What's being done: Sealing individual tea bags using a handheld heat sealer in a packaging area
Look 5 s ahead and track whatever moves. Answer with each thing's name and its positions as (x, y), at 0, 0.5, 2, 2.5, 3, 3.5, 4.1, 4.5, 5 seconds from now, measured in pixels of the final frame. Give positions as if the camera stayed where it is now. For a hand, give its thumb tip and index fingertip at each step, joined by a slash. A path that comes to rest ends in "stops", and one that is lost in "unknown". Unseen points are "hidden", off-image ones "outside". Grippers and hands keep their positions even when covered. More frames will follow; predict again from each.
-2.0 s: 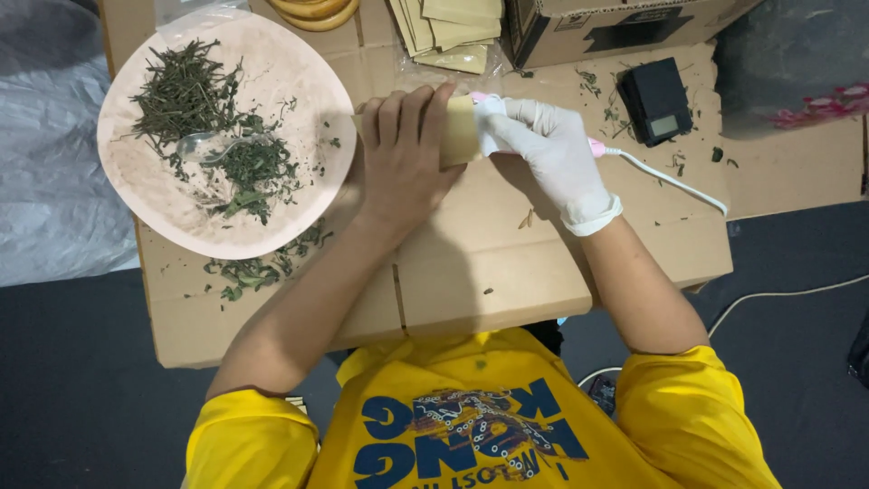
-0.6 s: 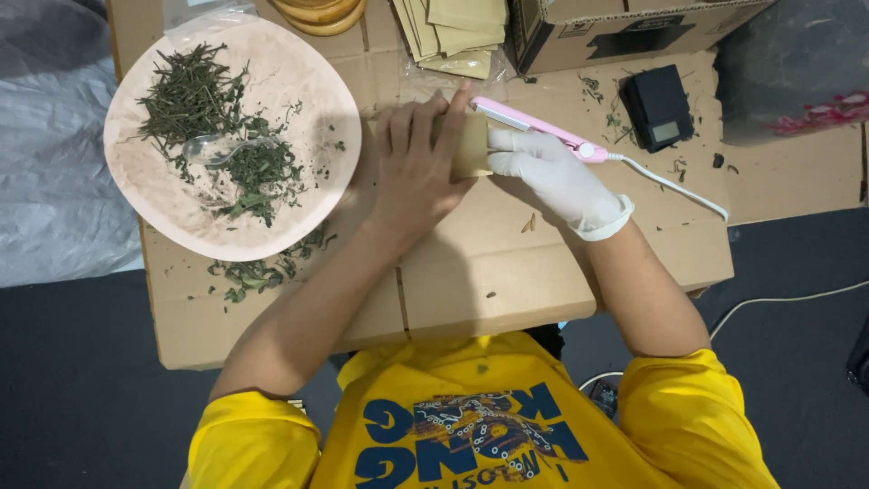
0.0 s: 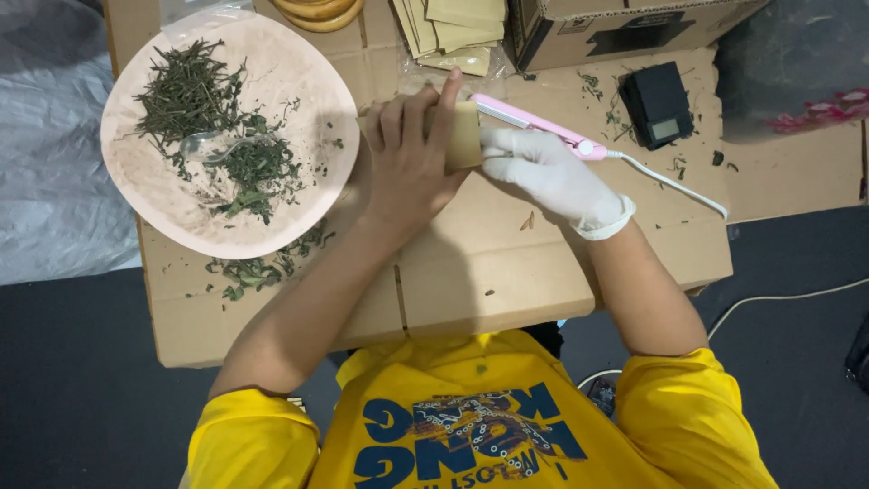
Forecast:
tan kraft paper pouch: (432, 136) (432, 137) (446, 142) (453, 161) (454, 168) (462, 179) (459, 201) (471, 178) (445, 196)
left hand: (480, 156)/(452, 79) (489, 160)/(453, 80) (495, 177)/(457, 80) (474, 183)/(482, 114) (451, 147)/(460, 131) (450, 135)/(453, 120) (445, 142)/(454, 133) (444, 140)/(435, 83) (459, 170)/(476, 117)
right hand: (486, 163)/(488, 158) (484, 159)/(494, 167) (482, 178)/(482, 146) (499, 144)/(484, 106) (487, 134)/(486, 138) (473, 139)/(474, 121) (476, 154)/(469, 140) (493, 130)/(483, 108) (478, 152)/(470, 156)

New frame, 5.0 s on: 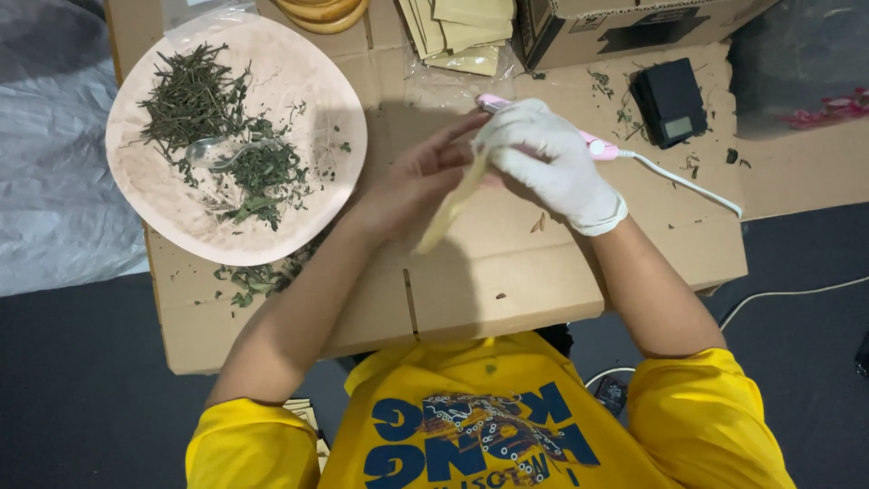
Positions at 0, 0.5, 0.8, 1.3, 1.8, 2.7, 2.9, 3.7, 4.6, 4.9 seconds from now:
tan kraft paper pouch: (455, 200) (454, 167) (444, 157) (458, 171) (469, 184) (443, 164) (432, 161) (438, 162) (462, 78) (450, 88)
pink handheld heat sealer: (547, 126) (547, 126) (542, 137) (534, 149) (529, 161) (530, 164) (531, 165) (519, 171) (542, 150) (531, 156)
left hand: (469, 173)/(485, 118) (450, 132)/(447, 124) (426, 112)/(426, 108) (443, 130)/(446, 125) (461, 140)/(468, 134) (432, 116)/(435, 115) (421, 112)/(423, 110) (456, 148)/(450, 139) (476, 147)/(478, 140) (478, 152)/(485, 161)
right hand: (488, 154)/(480, 158) (491, 139)/(494, 116) (484, 156)/(514, 100) (495, 145)/(501, 110) (480, 157)/(490, 144) (484, 161)/(495, 149) (485, 160)/(497, 149) (468, 184)/(476, 152) (494, 130)/(525, 161) (473, 142)/(479, 139)

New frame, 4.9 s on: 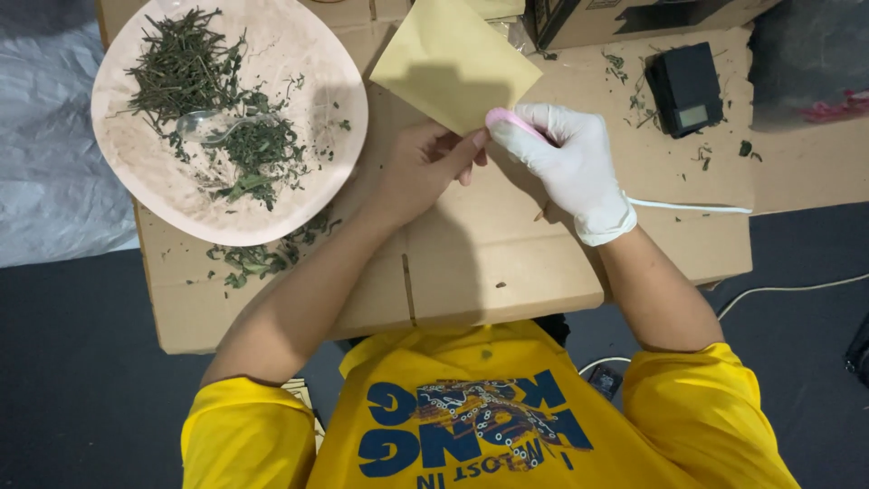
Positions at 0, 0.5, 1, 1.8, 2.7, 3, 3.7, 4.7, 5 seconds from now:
tan kraft paper pouch: (455, 65) (452, 70) (462, 78) (448, 78) (441, 129) (442, 128) (445, 125) (459, 172) (456, 171)
pink handheld heat sealer: (538, 140) (541, 139) (564, 129) (552, 125) (529, 147) (528, 148) (566, 126) (528, 152) (525, 150)
left hand: (482, 134)/(489, 144) (483, 140)/(488, 174) (495, 147)/(485, 188) (481, 142)/(487, 174) (486, 141)/(481, 132) (488, 145)/(477, 139) (414, 109)/(413, 97) (464, 124)/(462, 117) (458, 118)/(459, 112)
right hand: (477, 123)/(484, 120) (499, 119)/(499, 135) (534, 74)/(543, 139) (517, 99)/(532, 138) (468, 147)/(496, 129) (473, 140)/(498, 130) (504, 136)/(525, 75) (479, 157)/(489, 130) (478, 147)/(480, 126)

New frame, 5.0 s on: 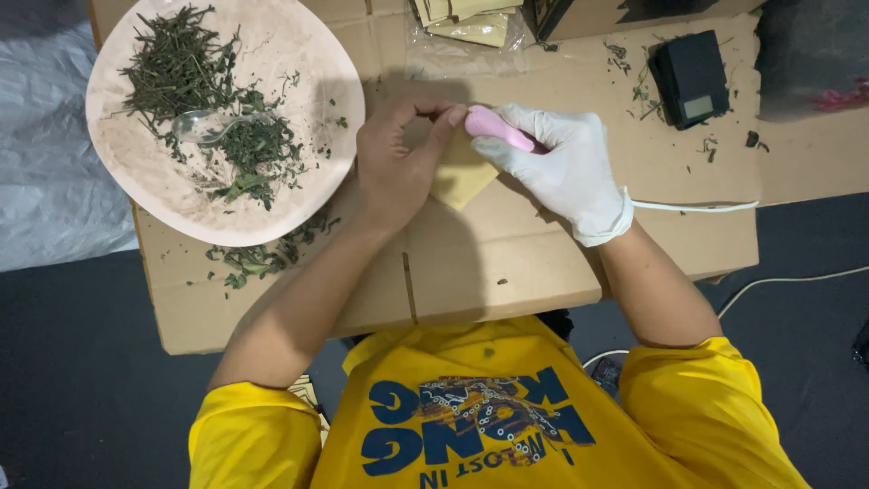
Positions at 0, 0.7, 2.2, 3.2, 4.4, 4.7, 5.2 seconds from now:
tan kraft paper pouch: (456, 166) (427, 136) (453, 54) (459, 56) (438, 58) (450, 66) (454, 71)
pink handheld heat sealer: (527, 144) (535, 144) (538, 135) (549, 129) (537, 138) (534, 139) (568, 127)
left hand: (458, 112)/(459, 106) (406, 75)/(400, 80) (435, 100)/(451, 127) (474, 133)/(483, 137) (469, 132)/(485, 152) (476, 140)/(486, 164) (486, 148)/(482, 185)
right hand: (479, 141)/(481, 119) (478, 134)/(527, 167) (499, 119)/(527, 134) (497, 117)/(495, 112) (488, 132)/(491, 132) (482, 141)/(490, 146) (532, 85)/(543, 140)

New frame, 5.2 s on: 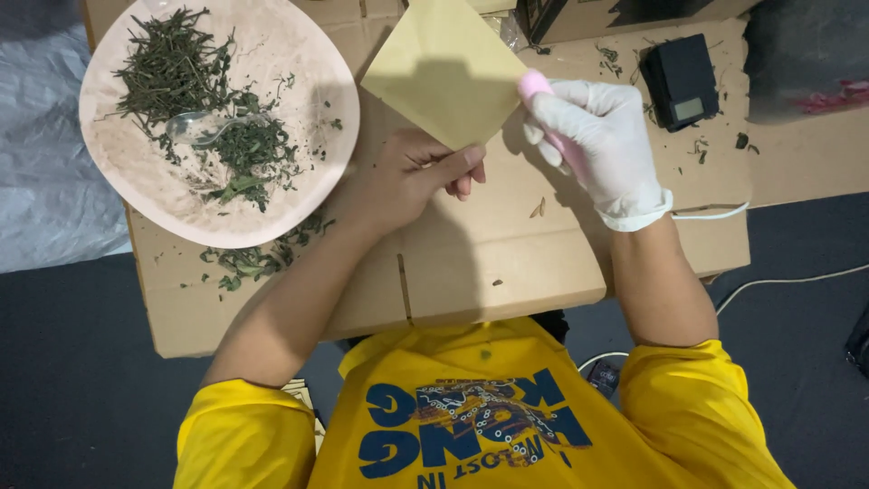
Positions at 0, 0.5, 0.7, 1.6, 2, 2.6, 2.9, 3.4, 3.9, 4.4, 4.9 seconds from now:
tan kraft paper pouch: (447, 76) (436, 75) (437, 76) hidden hidden hidden (378, 110) (439, 143) (453, 141) (460, 173) (460, 178)
pink handheld heat sealer: (559, 130) (557, 122) (552, 134) (511, 146) (511, 152) (503, 165) (514, 146) (525, 152) (534, 149) (525, 154) (523, 156)
left hand: (479, 152)/(475, 187) (475, 145)/(486, 168) (476, 144)/(487, 167) (460, 127)/(454, 117) (466, 133)/(459, 120) (425, 137)/(422, 127) (325, 89)/(327, 89) (427, 122)/(425, 111) (470, 149)/(470, 124) (474, 163)/(473, 147) (464, 152)/(474, 163)
right hand: (524, 89)/(535, 144) (533, 84)/(519, 96) (514, 86)/(519, 136) (458, 142)/(479, 123) (456, 147)/(486, 151) (447, 170)/(461, 155) (461, 152)/(466, 117) (474, 147)/(479, 118) (485, 140)/(500, 134) (476, 148)/(485, 125) (478, 151)/(491, 137)

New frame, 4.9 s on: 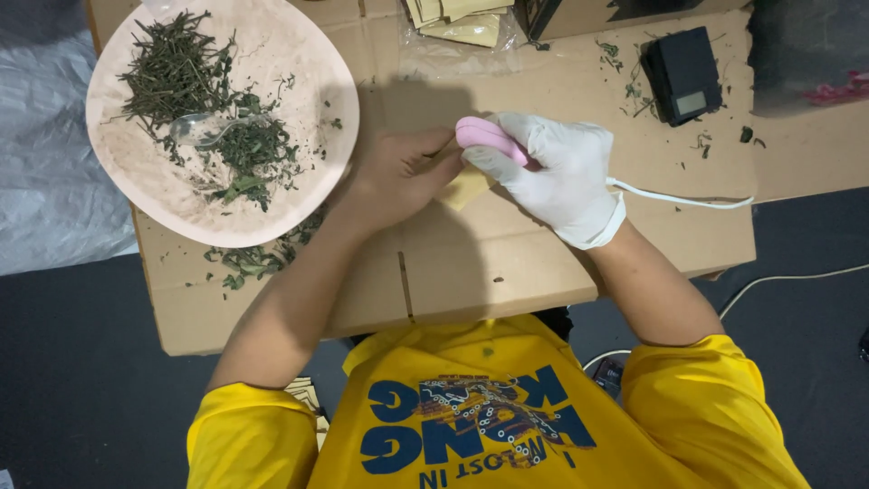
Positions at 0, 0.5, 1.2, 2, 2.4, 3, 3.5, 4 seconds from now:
tan kraft paper pouch: (459, 174) (448, 176) (387, 112) (462, 152) (461, 153) (481, 157) (438, 119) (423, 117)
pink handheld heat sealer: (521, 151) (525, 151) (522, 135) (534, 142) (534, 142) (534, 142) (534, 142) (560, 92)
left hand: (463, 148)/(473, 158) (453, 138)/(445, 178) (347, 84)/(355, 124) (444, 122)/(456, 116) (431, 110)/(429, 114) (434, 112)/(433, 113) (416, 92)/(417, 90) (388, 77)/(394, 94)
right hand: (476, 147)/(490, 132) (475, 142)/(483, 128) (458, 139)/(485, 104) (506, 105)/(503, 114) (499, 107)/(498, 111) (512, 103)/(513, 109) (511, 89)/(520, 110) (505, 92)/(526, 59)

